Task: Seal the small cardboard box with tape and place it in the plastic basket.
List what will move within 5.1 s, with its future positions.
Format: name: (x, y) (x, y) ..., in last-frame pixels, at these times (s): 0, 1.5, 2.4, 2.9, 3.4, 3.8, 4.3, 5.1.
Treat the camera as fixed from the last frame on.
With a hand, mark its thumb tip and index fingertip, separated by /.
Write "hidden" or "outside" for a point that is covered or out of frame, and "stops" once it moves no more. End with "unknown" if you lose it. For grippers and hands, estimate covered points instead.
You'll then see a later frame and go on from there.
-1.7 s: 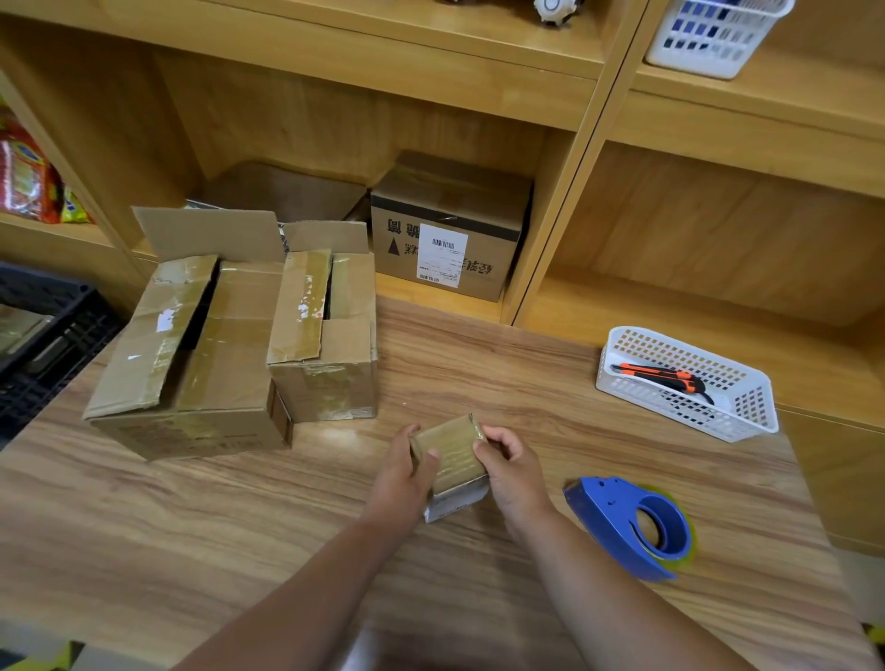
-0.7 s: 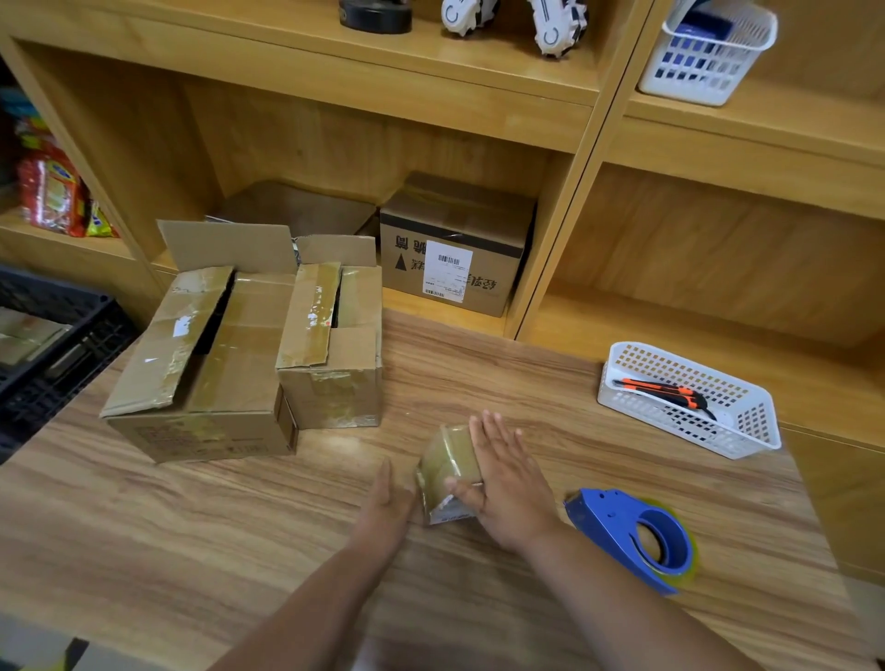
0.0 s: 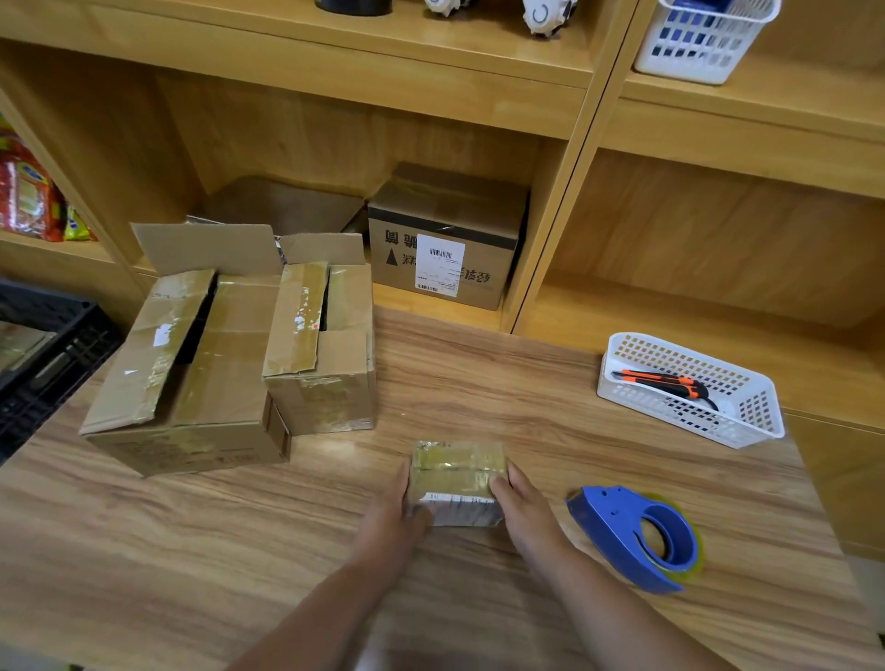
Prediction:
small taped cardboard box with white label: (456, 483) (450, 454) (372, 556) outside outside outside outside outside
left hand: (434, 506)/(425, 458) (412, 436)/(425, 439) (346, 605)/(338, 579) outside outside outside outside outside
right hand: (489, 474)/(493, 449) (475, 441)/(475, 434) (414, 584)/(404, 556) outside outside outside outside outside

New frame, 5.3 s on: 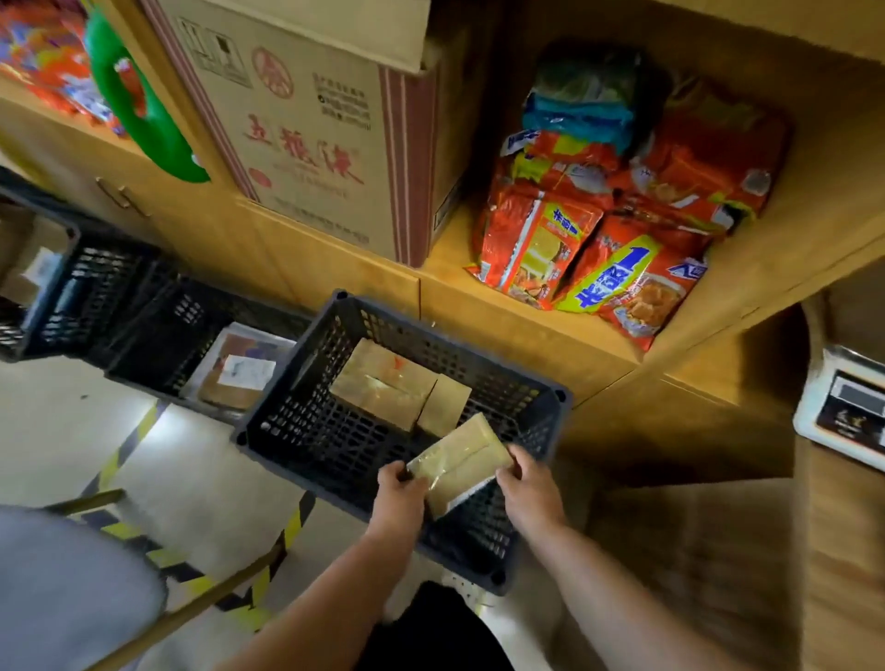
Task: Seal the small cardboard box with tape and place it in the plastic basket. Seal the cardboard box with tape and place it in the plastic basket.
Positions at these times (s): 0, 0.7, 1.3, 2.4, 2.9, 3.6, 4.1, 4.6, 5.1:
small taped cardboard box with white label: (460, 465) (475, 430) (476, 424) (475, 415) (475, 415) hidden hidden hidden hidden
left hand: (422, 483)/(411, 471) (443, 448)/(447, 444) (452, 447)/(449, 441) (448, 389)/(456, 390) (602, 437)/(610, 439) outside outside outside outside
right hand: (502, 461)/(507, 441) (481, 429)/(516, 410) (466, 433)/(501, 417) (502, 409)/(500, 402) (675, 523)/(664, 504) outside outside outside outside

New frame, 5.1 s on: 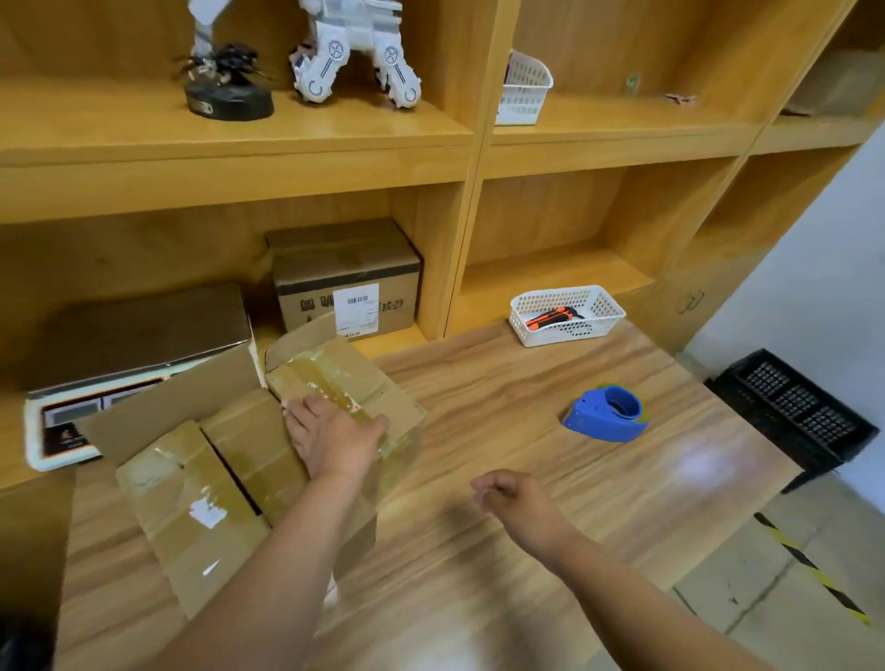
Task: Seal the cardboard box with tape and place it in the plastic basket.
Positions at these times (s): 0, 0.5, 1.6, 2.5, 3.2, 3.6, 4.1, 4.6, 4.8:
medium cardboard box with red MAKEUP print: (353, 401) (383, 409) (471, 427) (471, 423) (479, 426) (480, 427) (473, 419) (462, 414) (460, 411)
left hand: (382, 413)/(299, 395) (414, 420)/(350, 381) (488, 434)/(447, 406) (490, 460)/(483, 431) (489, 470)/(486, 452) (505, 464)/(477, 405) (508, 448)/(481, 397) (538, 459)/(489, 404) (552, 467)/(506, 420)
right hand: (482, 496)/(470, 492) (497, 421)/(494, 423) (519, 416)/(507, 418) (516, 411)/(494, 422) (555, 399)/(545, 398) (500, 376)/(477, 360) (463, 338)/(441, 318) stops

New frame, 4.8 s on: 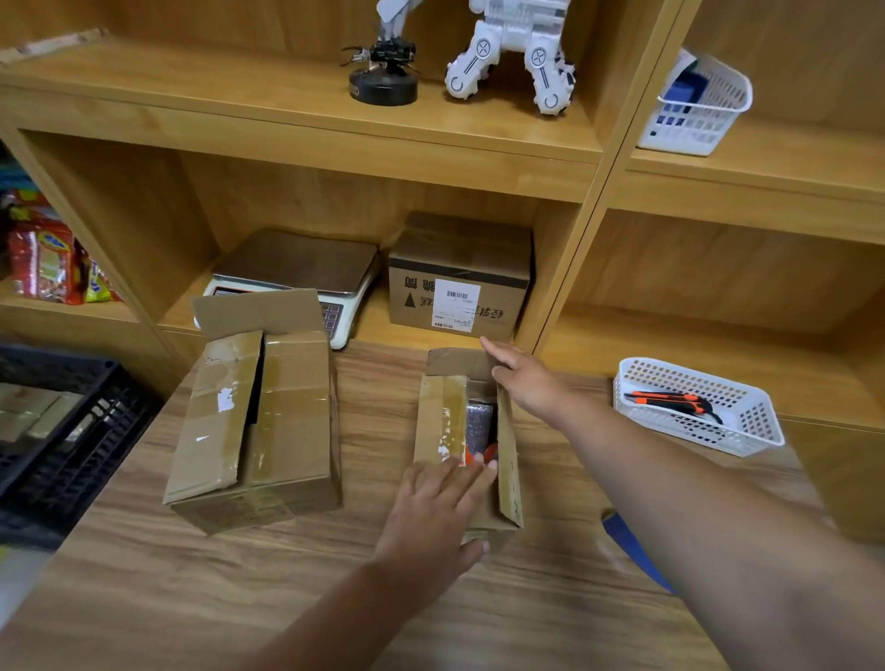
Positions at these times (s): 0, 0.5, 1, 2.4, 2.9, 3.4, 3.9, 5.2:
medium cardboard box with red MAKEUP print: (467, 443) (463, 459) (471, 465) (485, 460) (458, 467) (450, 478) (455, 492) (494, 508)
blue tape dispenser: (633, 548) (633, 548) (633, 548) (633, 548) (633, 548) (633, 548) (633, 548) (671, 496)
left hand: (492, 555)/(484, 475) (401, 475)/(394, 448) (435, 477)/(424, 408) (479, 542)/(472, 480) (480, 579)/(487, 571) (457, 540)/(476, 510) (498, 576)/(505, 482) (565, 579)/(536, 505)
right hand: (493, 367)/(479, 338) (522, 377)/(491, 345) (508, 390)/(474, 384) (502, 526)/(507, 484) (517, 497)/(513, 457) (499, 490)/(518, 486) (531, 472)/(523, 481) (649, 509)/(666, 482)

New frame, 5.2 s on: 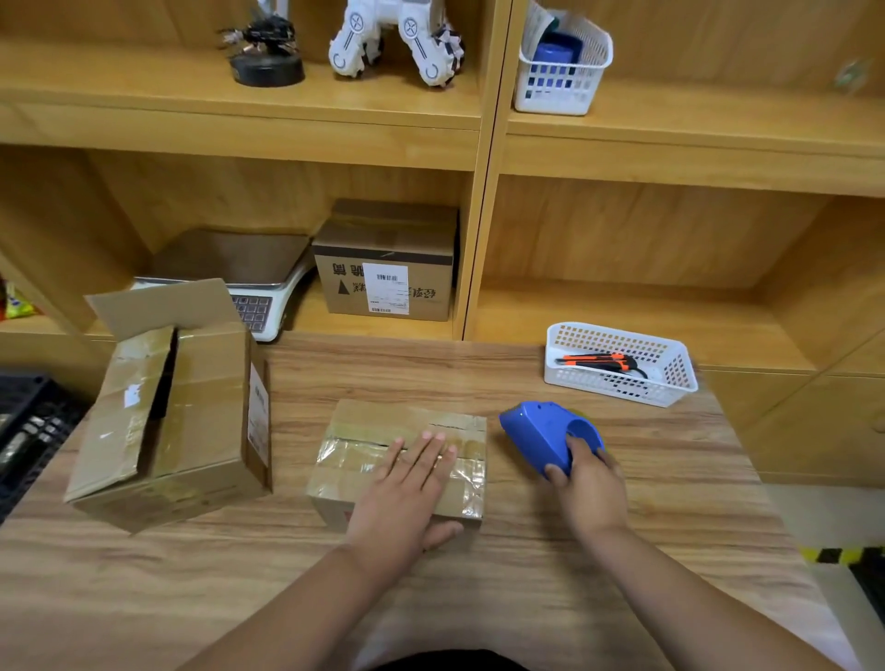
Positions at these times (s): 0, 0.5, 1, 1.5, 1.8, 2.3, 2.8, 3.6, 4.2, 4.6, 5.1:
blue tape dispenser: (549, 436) (530, 412) (482, 414) (462, 422) (456, 438) (489, 432) (496, 425) (514, 387) (562, 483) (573, 473) (573, 473)
strip of clear tape: hidden hidden hidden hidden hidden (428, 387) (433, 372) (464, 362) (437, 387) (443, 387) (433, 398)
left hand: (458, 527)/(439, 463) (457, 516)/(455, 441) (455, 443)/(456, 386) (415, 395)/(423, 401) (415, 382)/(422, 394) (416, 371)/(417, 375) (401, 350)/(407, 365) (433, 354)/(443, 359) (421, 384)/(428, 375) (423, 386)/(430, 378) (402, 371)/(409, 361)
right hand: (552, 457)/(571, 430) (533, 445)/(552, 416) (504, 462)/(513, 423) (490, 463)/(491, 425) (498, 465)/(498, 422) (537, 411)/(527, 425) (534, 407)/(567, 446) (528, 366)/(555, 389) (550, 462)/(570, 444) (467, 388)/(471, 354) (461, 395)/(463, 398)

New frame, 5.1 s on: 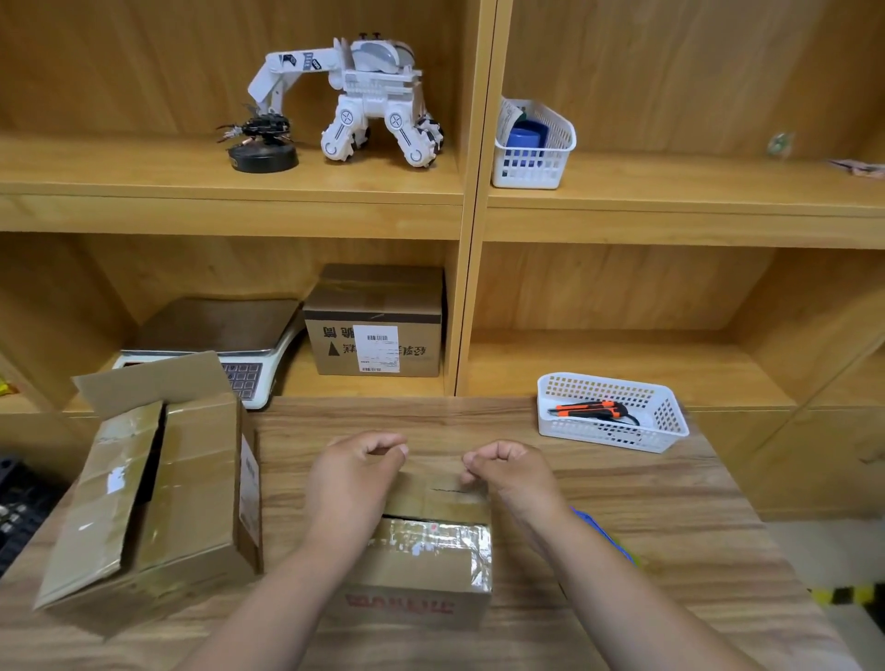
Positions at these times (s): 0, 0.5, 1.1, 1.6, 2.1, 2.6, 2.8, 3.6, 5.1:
strip of clear tape: (436, 466) (446, 476) (449, 482) (446, 481) (445, 483) (447, 481) (448, 481) (449, 482) (442, 485)
left hand: (404, 442)/(411, 431) (416, 457)/(422, 451) (422, 464)/(412, 436) (422, 463)/(409, 447) (421, 467)/(409, 450) (421, 466)/(409, 448) (423, 465)/(411, 447) (426, 467)/(421, 457) (414, 459)/(434, 459)
right hand: (463, 460)/(465, 464) (481, 474)/(479, 474) (482, 484)/(495, 476) (477, 497)/(489, 479) (477, 496)/(489, 482) (474, 503)/(486, 485) (476, 504)/(486, 487) (462, 485)/(476, 500) (462, 474)/(451, 473)

